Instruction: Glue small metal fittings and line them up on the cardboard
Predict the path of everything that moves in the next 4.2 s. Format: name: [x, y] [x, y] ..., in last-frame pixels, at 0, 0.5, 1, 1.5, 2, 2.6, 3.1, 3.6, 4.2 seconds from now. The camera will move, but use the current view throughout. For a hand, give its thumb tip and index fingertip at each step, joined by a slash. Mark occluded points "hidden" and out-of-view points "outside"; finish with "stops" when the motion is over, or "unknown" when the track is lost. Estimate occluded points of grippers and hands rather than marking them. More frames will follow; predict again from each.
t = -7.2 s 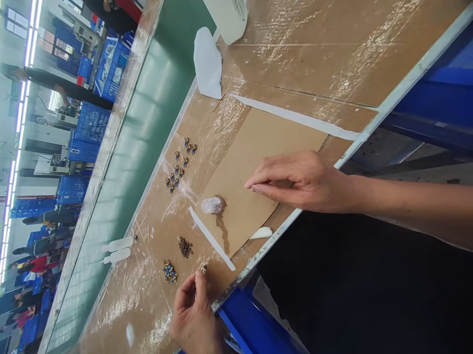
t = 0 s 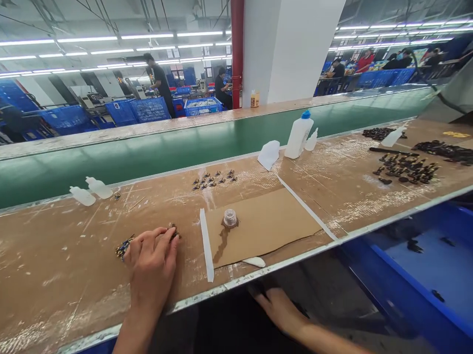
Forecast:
left hand: [176, 240]/[174, 229] [168, 241]/[170, 232] [175, 238]/[177, 235] [174, 254]/[182, 253] [171, 273]/[182, 258] [171, 274]/[180, 260] [174, 276]/[182, 261] [168, 272]/[174, 258] [130, 235]/[135, 237]

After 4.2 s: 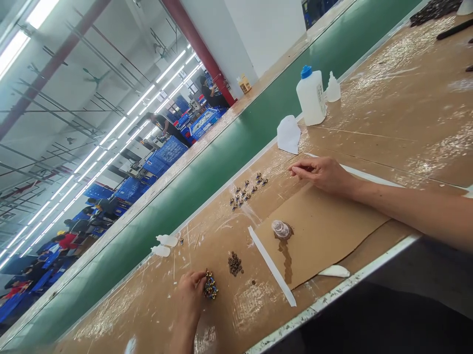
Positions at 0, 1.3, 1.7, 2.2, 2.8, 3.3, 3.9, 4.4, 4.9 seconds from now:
small blue and gold fitting: hidden hidden [269, 224] [275, 221] [282, 220] [255, 244] [274, 221] [277, 221] [279, 221]
right hand: [294, 170]/[289, 173] [287, 173]/[287, 173] [293, 170]/[294, 178] [293, 170]/[293, 179] [294, 171]/[295, 179] [294, 171]/[294, 180] [294, 170]/[301, 178] [296, 170]/[305, 177] [296, 170]/[294, 178]

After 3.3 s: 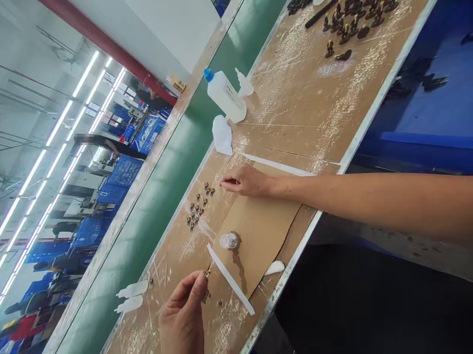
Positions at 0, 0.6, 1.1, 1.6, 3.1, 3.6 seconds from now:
small blue and gold fitting: [207, 273] [220, 240] [221, 241] [222, 241] [216, 307] [217, 308]
left hand: [202, 276]/[200, 274] [219, 241]/[218, 243] [220, 241]/[220, 244] [220, 243]/[219, 247] [213, 310]/[210, 316] [215, 307]/[211, 314]

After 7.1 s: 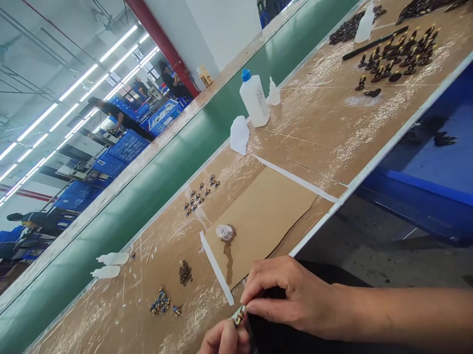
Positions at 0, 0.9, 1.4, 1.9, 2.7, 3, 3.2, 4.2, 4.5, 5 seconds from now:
small round brown base: [242, 311] [250, 314] [177, 214] [181, 208] stops
small blue and gold fitting: [238, 319] [247, 320] [176, 213] [180, 206] stops
right hand: [248, 306]/[242, 309] [258, 315]/[247, 311] [252, 195]/[245, 198] [255, 198]/[246, 198] stops

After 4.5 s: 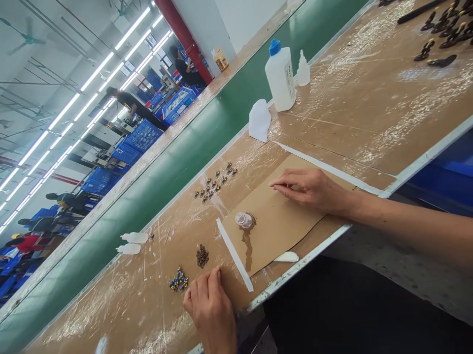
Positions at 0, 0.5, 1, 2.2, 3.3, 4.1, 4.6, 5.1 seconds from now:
small blue and gold fitting: [194, 289] [194, 289] [194, 289] [195, 291] [230, 224] [238, 212] [240, 212] [236, 218]
left hand: [217, 275]/[219, 269] [202, 287]/[202, 280] [219, 289]/[217, 276] [194, 297]/[193, 285] [229, 227]/[220, 225] [238, 212]/[231, 215] [240, 212]/[234, 215] [236, 216]/[230, 220]

